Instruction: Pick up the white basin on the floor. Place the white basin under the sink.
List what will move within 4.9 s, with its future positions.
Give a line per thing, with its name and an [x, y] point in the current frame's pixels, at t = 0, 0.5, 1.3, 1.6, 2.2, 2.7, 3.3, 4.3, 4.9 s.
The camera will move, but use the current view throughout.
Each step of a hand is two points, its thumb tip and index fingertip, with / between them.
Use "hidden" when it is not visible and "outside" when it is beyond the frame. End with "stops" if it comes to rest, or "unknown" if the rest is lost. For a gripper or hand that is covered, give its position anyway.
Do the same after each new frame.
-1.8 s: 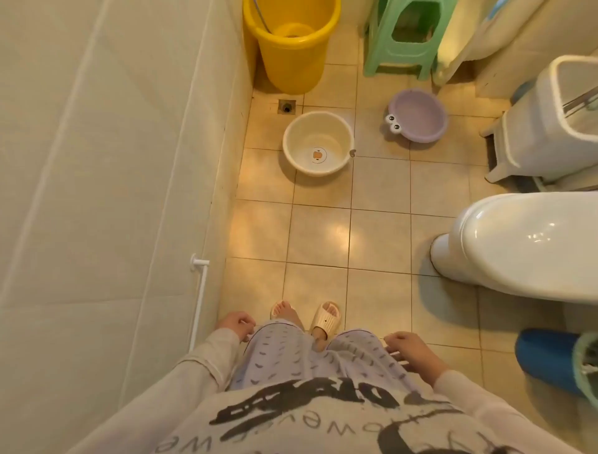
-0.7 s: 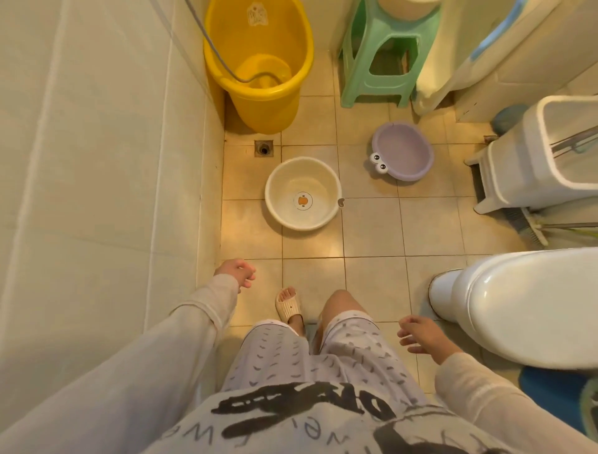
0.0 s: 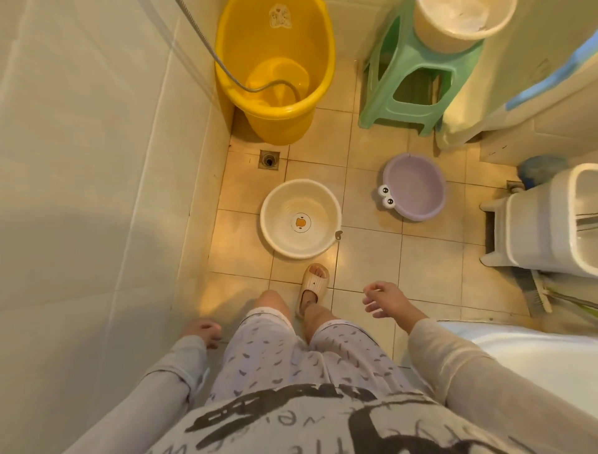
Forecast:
white basin with duck print: [301, 219] [301, 219] [302, 213] [301, 222] [307, 233] [340, 226] [359, 326] outside outside
left hand: [217, 331]/[220, 334] [256, 256]/[259, 260] [267, 224]/[260, 225] [260, 227]/[258, 226] [233, 233]/[233, 231] [262, 197]/[261, 195] [339, 238]/[345, 238] outside outside
right hand: [369, 291]/[364, 293] [368, 268]/[364, 270] [338, 223]/[345, 219] [341, 230]/[344, 228] [377, 244]/[372, 242] [423, 252]/[418, 247] [387, 428]/[389, 426] outside outside

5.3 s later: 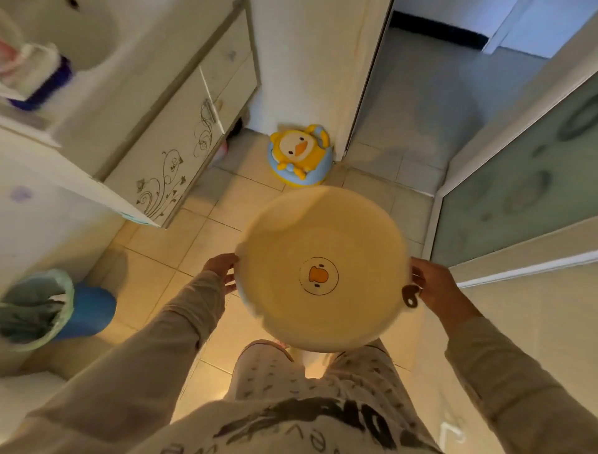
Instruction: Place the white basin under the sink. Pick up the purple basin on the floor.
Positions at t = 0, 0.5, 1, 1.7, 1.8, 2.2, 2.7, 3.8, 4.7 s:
white basin with duck print: [322, 269] [341, 195] [314, 176] [273, 165] [273, 169] [271, 194] [240, 211] [214, 203] [214, 203]
left hand: [239, 260]/[242, 260] [275, 219]/[277, 215] [272, 220]/[273, 215] [238, 206]/[236, 204] [238, 209]/[237, 209] [252, 231]/[250, 231] [228, 240]/[225, 242] [245, 221]/[247, 221] [262, 227]/[262, 227]
right hand: [405, 261]/[401, 261] [400, 158]/[394, 163] [342, 123]/[343, 124] [298, 116]/[295, 122] [295, 119]/[293, 126] [288, 151]/[288, 155] [259, 181]/[255, 178] [262, 172]/[258, 173] [307, 138]/[307, 143]

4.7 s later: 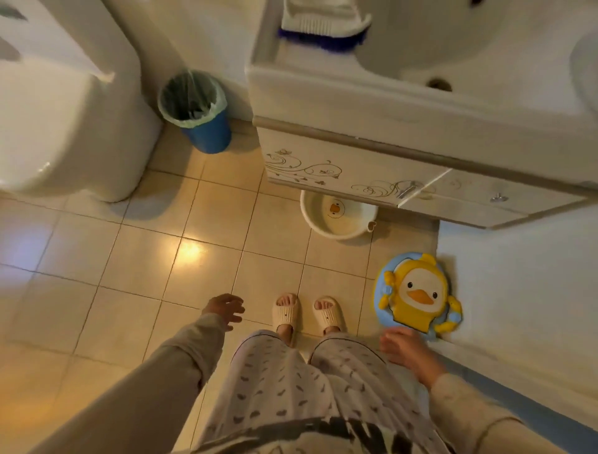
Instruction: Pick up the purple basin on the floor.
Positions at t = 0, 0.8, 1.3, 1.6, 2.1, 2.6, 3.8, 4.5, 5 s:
left hand: [240, 306]/[245, 304] outside/[267, 448] [193, 445]/[201, 436] [89, 410]/[91, 401] [29, 406]/[45, 396] outside outside outside outside
right hand: [388, 335]/[383, 333] [318, 264]/[311, 264] [238, 264]/[236, 264] [217, 254]/[217, 254] [61, 230]/[66, 234] outside outside outside outside

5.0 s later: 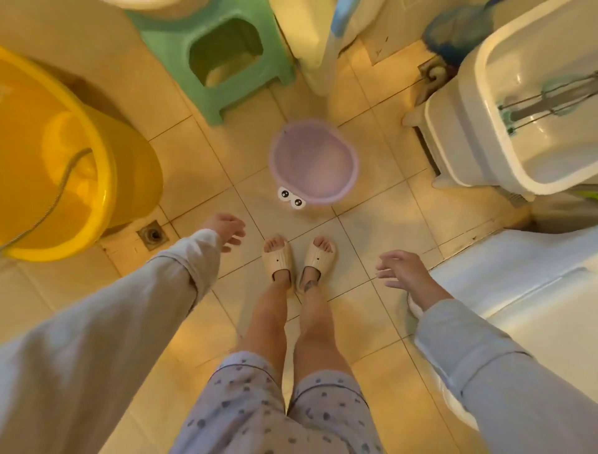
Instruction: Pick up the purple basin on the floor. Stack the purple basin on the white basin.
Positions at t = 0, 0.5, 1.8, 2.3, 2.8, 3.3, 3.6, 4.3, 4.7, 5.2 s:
purple basin with cartoon eyes: [314, 162] [314, 162] [330, 257] [370, 279] [364, 406] outside outside outside outside outside
left hand: [241, 223]/[245, 225] [272, 159]/[266, 154] [221, 254]/[214, 255] [266, 225]/[261, 226] [371, 312]/[378, 315] outside outside outside outside outside
right hand: [385, 263]/[380, 260] [350, 192]/[356, 190] [433, 287]/[432, 268] [469, 346]/[471, 324] outside outside outside outside outside outside

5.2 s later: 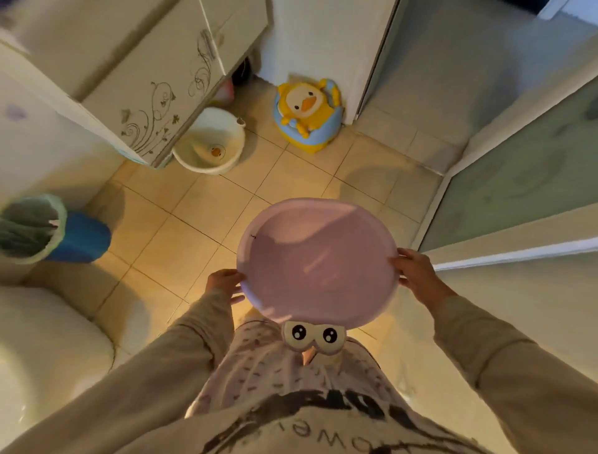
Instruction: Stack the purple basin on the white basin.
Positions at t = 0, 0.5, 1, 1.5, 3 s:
purple basin with cartoon eyes: [318, 263] [312, 189] [292, 130] [275, 111] [212, 134]
left hand: [246, 280]/[242, 275] [251, 213]/[247, 208] [234, 155]/[230, 153] [248, 153]/[242, 158] [206, 158]/[202, 161]
right hand: [388, 260]/[388, 249] [377, 172]/[375, 167] [349, 111]/[350, 110] [311, 72]/[306, 74] [232, 116]/[234, 109]

